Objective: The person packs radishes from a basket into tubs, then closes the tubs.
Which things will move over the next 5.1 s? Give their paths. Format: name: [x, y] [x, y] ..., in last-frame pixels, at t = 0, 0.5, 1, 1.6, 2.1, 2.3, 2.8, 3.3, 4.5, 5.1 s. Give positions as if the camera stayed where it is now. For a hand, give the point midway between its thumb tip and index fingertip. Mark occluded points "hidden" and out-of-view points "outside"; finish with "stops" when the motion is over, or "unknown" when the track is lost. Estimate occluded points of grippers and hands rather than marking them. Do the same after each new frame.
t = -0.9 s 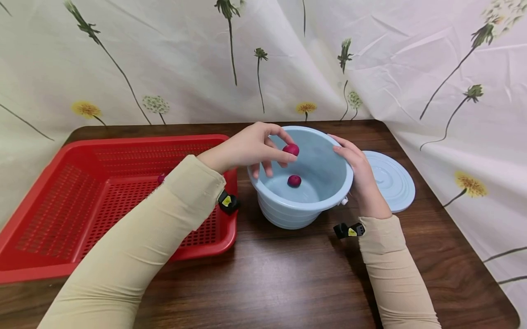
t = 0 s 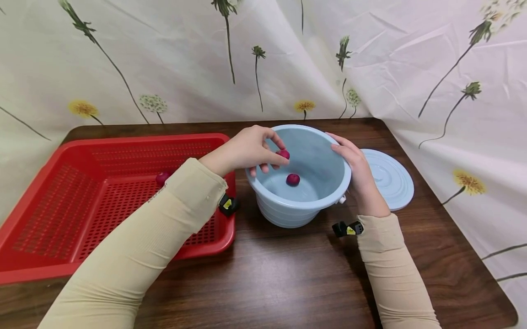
red radish: [198, 183] [198, 183] [198, 183] [198, 183] [198, 183] [198, 183] [198, 183] [200, 184] [211, 172] [222, 159]
left hand: [275, 156] [275, 156] [256, 145] [220, 149] [203, 164] [197, 171] [196, 183] [195, 187] [204, 174] [214, 161]

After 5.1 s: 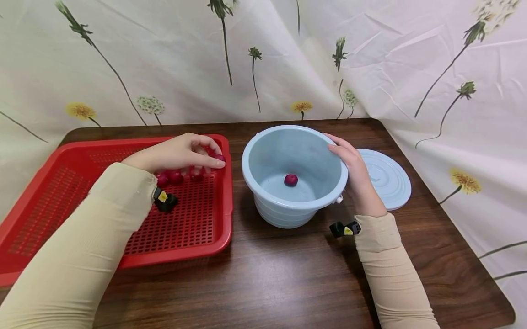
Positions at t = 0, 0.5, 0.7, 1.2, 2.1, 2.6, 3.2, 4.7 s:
red radish: [218, 160] [232, 156] [239, 155] [258, 143] [297, 147] [308, 153] [307, 168] [292, 198]
left hand: [211, 162] [224, 161] [231, 158] [251, 146] [287, 149] [298, 155] [298, 170] [303, 148]

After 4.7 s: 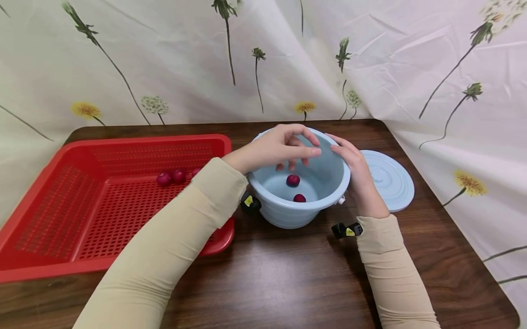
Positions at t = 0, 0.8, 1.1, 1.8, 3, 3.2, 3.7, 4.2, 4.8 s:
red radish: [197, 173] [197, 173] [197, 173] [197, 173] [198, 174] [199, 174] [206, 170] [217, 158] [236, 149]
left hand: [306, 149] [238, 122] [224, 130] [200, 152] [194, 178] [196, 178] [199, 172] [211, 160] [230, 150]

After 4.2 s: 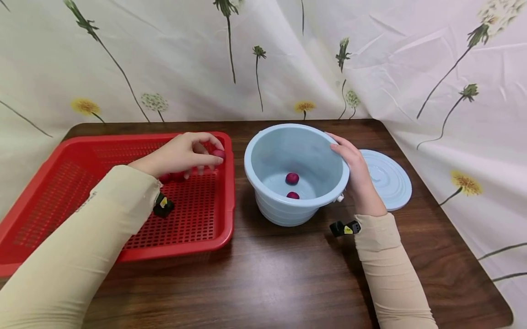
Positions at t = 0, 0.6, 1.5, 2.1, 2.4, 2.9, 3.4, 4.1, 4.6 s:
red radish: [218, 154] [238, 145] [257, 147] [266, 149] [266, 152] [268, 152] [282, 148] [299, 143] [309, 148]
left hand: [212, 157] [231, 147] [250, 148] [258, 151] [259, 154] [261, 154] [276, 149] [292, 140] [301, 143]

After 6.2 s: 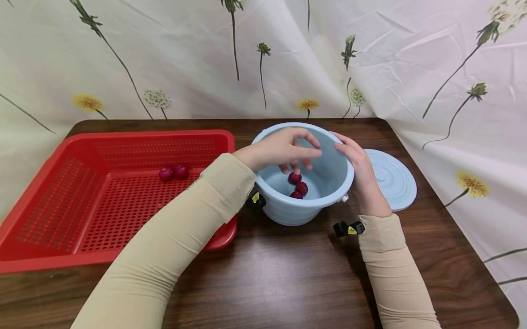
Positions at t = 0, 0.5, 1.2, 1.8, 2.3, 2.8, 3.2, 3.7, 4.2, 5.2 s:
red radish: [166, 174] [166, 174] [166, 174] [166, 174] [166, 174] [166, 174] [166, 174] [166, 174] [166, 173] [185, 148]
left hand: [309, 151] [307, 135] [258, 120] [225, 126] [206, 134] [189, 143] [178, 150] [164, 159] [159, 173] [177, 152]

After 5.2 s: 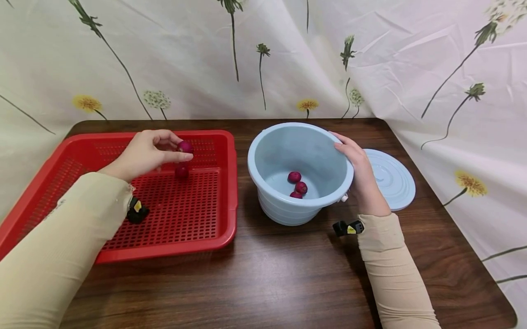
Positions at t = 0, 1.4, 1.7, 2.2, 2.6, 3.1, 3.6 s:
red radish: [185, 148] [231, 134] [247, 138] [264, 131] [278, 131] [289, 125] [307, 128]
left hand: [177, 152] [227, 139] [242, 144] [261, 135] [274, 134] [283, 127] [302, 130]

